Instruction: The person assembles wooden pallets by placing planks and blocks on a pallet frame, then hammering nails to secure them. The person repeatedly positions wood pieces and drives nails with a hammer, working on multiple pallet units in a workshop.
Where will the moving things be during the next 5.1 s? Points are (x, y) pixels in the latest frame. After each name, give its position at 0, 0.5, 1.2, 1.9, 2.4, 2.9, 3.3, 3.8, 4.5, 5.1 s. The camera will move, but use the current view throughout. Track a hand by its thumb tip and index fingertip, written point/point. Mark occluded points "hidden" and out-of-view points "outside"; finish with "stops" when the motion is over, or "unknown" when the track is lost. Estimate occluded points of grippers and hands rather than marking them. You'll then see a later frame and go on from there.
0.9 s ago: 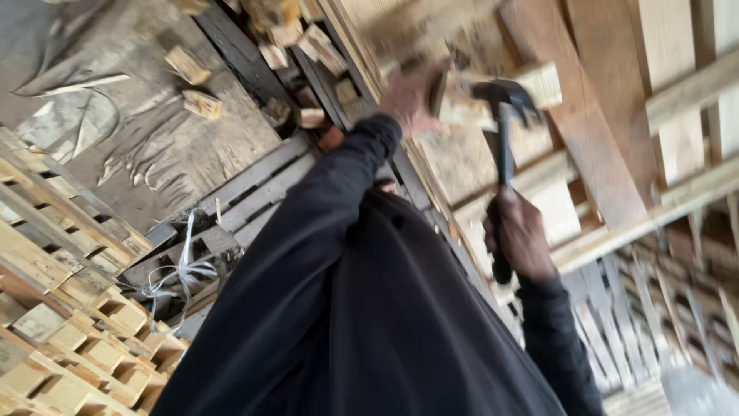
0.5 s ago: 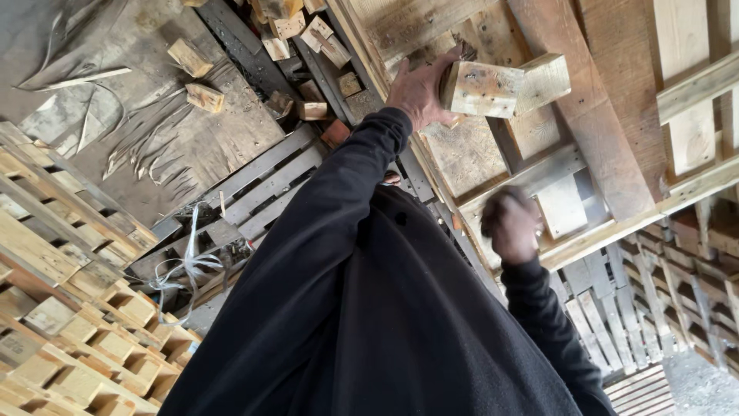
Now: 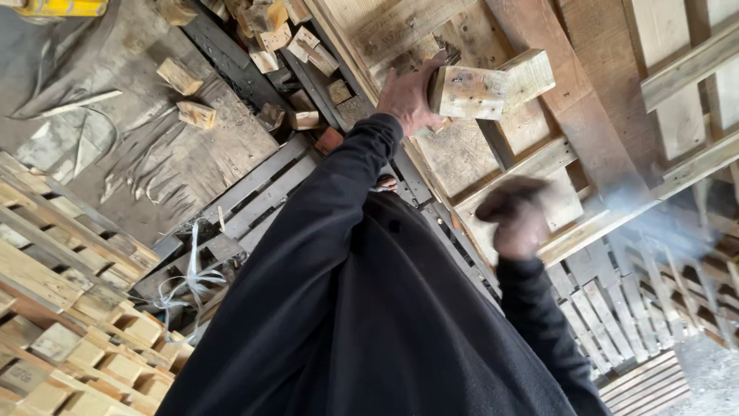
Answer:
claw hammer with black grip: (510, 203) (503, 166) (553, 237) stops
pale wooden block: (470, 92) (474, 103) (489, 214) (457, 153) (486, 146) (486, 146) (486, 146) (479, 146) (455, 131) (486, 161)
wooden block with dark knot: (525, 79) (525, 79) hidden hidden hidden (506, 128) (463, 179) (467, 179) (462, 161) (488, 207)
orange-brown wooden block with nail holes: hidden hidden (426, 111) (413, 123) (410, 116) (407, 97) (410, 98) (424, 101) (436, 93) (454, 106)
left hand: (447, 130)/(446, 67) (439, 129)/(433, 68) (429, 220)/(431, 164) (394, 139)/(429, 94) (402, 159)/(463, 115) (393, 141)/(436, 112) (383, 139)/(434, 113) (388, 137)/(441, 110) (381, 115)/(409, 56) (386, 130)/(415, 65)
right hand: (529, 185)/(506, 197) (494, 192)/(470, 205) (449, 233)/(489, 197) (413, 171)/(450, 145) (469, 144)/(525, 133) (485, 125)/(516, 116) (430, 197)/(459, 159) (431, 193)/(461, 152) (403, 162)/(447, 115) (459, 222)/(495, 198)

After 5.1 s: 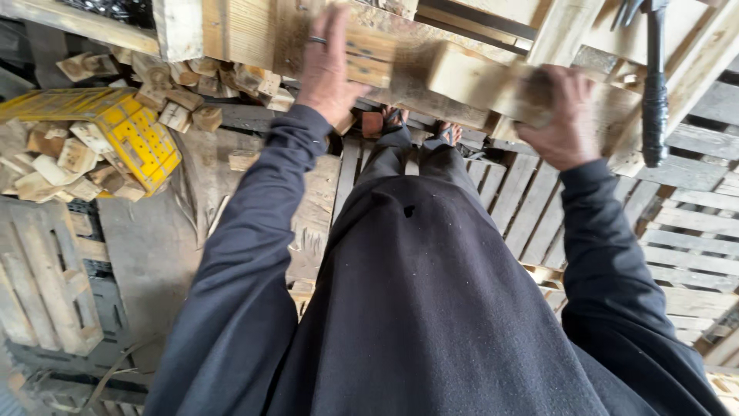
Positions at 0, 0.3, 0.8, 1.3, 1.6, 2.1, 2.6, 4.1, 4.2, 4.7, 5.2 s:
pale wooden block: (464, 76) (464, 76) (451, 78) (295, 33) (326, 60) (355, 58) (353, 62) (338, 45) (338, 45) (344, 45) (350, 56)
wooden block with dark knot: (529, 95) (503, 84) (494, 89) (478, 83) (448, 71) (469, 94) (465, 88) (587, 121) (611, 133) (618, 136) hidden
orange-brown wooden block with nail holes: (365, 55) (387, 63) (393, 61) (393, 61) (393, 61) (393, 61) (393, 61) (393, 61) (393, 61) (480, 112) (492, 109)
left hand: (374, 88)/(343, 7) (387, 90)/(372, 14) (421, 79)/(450, 5) (304, 69)/(305, 5) (324, 91)/(329, 29) (342, 79)/(363, 27) (335, 74)/(361, 12) (365, 105)/(337, 80) (369, 111)/(330, 86) (373, 67)/(301, 26) (444, 100)/(418, 49)
right hand: (519, 121)/(545, 65) (492, 117)/(513, 61) (484, 114)/(505, 63) (462, 107)/(484, 54) (447, 101)/(447, 44) (464, 125)/(472, 68) (458, 119)/(468, 62) (559, 148)/(596, 100) (528, 153)/(562, 107) (467, 123)/(465, 72) outside

